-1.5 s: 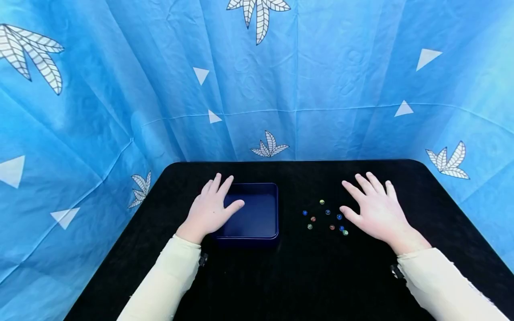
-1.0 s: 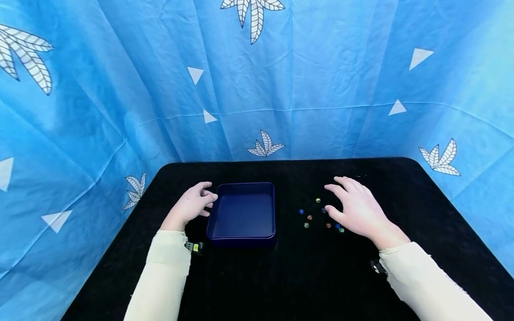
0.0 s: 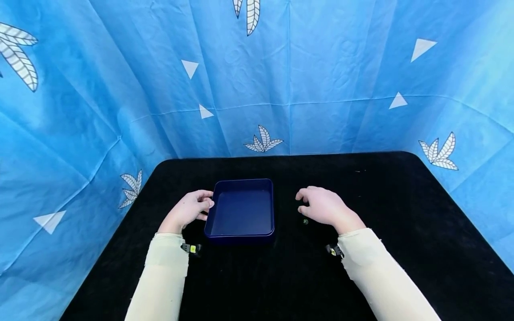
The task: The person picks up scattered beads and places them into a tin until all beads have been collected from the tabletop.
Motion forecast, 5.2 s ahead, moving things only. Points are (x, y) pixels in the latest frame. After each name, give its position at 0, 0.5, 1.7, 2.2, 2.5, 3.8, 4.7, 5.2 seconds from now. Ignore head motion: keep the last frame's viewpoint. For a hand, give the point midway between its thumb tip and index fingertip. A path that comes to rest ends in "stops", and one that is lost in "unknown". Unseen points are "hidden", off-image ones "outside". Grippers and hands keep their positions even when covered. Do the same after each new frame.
red glass bead: hidden hidden hidden hidden (274, 203) (259, 205) stops
right hand: (296, 205) (305, 215) (302, 207) (277, 206) (269, 202) (299, 201) (302, 214) (303, 210)

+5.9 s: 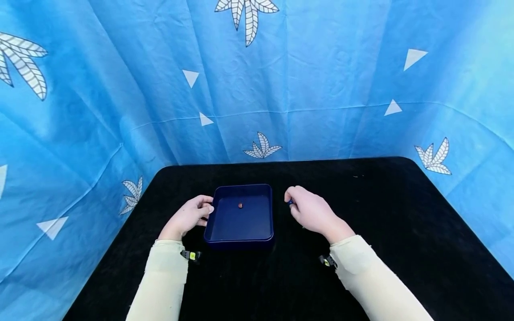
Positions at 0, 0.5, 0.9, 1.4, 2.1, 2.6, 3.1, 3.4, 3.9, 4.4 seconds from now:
blue glass bead: (291, 202) (248, 189) (244, 198) (236, 219) stops
right hand: (287, 203) (242, 191) (226, 191) (251, 186) (302, 194) (315, 195) (311, 204) (313, 206) (317, 207) (317, 208)

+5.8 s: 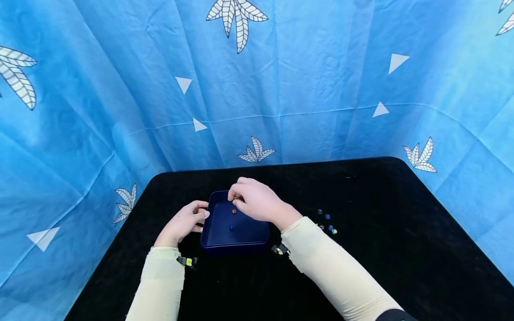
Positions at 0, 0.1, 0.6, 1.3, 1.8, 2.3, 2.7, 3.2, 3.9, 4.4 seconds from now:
yellow-green glass bead: (238, 198) (237, 199) (236, 211) stops
teal glass bead: (318, 211) (318, 211) (318, 211) (318, 211) (318, 211) (318, 211) (318, 211) (318, 211) (319, 210) (306, 208)
right hand: (229, 201) (228, 202) (233, 201) (265, 200) (296, 197) (314, 200) (315, 209) (315, 211) (316, 212) (314, 206)

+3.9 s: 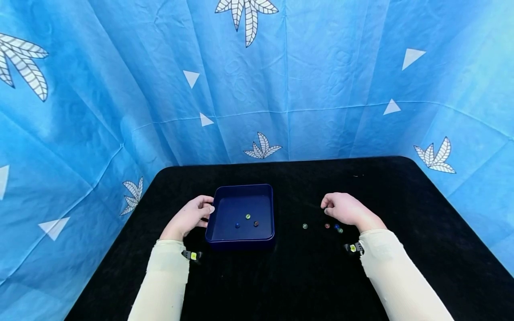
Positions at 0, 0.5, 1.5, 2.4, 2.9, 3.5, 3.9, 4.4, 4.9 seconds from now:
teal glass bead: (326, 210) (310, 208) (273, 203) (242, 212) stops
right hand: (322, 211) (320, 205) (269, 204) (262, 199) (283, 201) (293, 216) (295, 225) (301, 231) (300, 230)

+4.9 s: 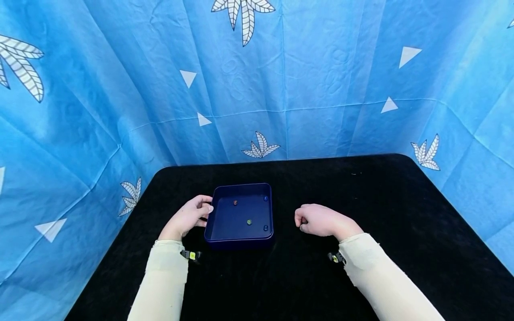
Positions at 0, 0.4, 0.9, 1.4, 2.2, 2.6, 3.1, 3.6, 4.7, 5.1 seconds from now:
right hand: (299, 228) (296, 228) (287, 219) (268, 210) (241, 201) (242, 197) (252, 198) (297, 201) (325, 211) (326, 213)

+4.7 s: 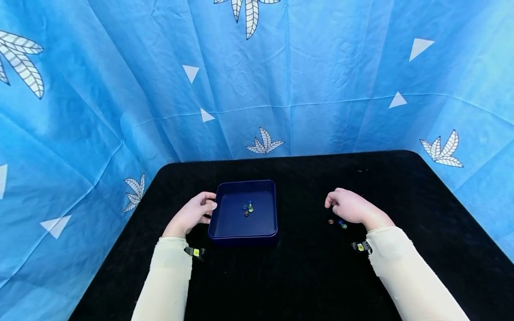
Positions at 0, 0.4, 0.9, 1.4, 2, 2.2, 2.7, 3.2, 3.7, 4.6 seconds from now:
right hand: (330, 208) (331, 210) (334, 211) (332, 209) (309, 211) (294, 214) (258, 210) (242, 202) (249, 197) (314, 199)

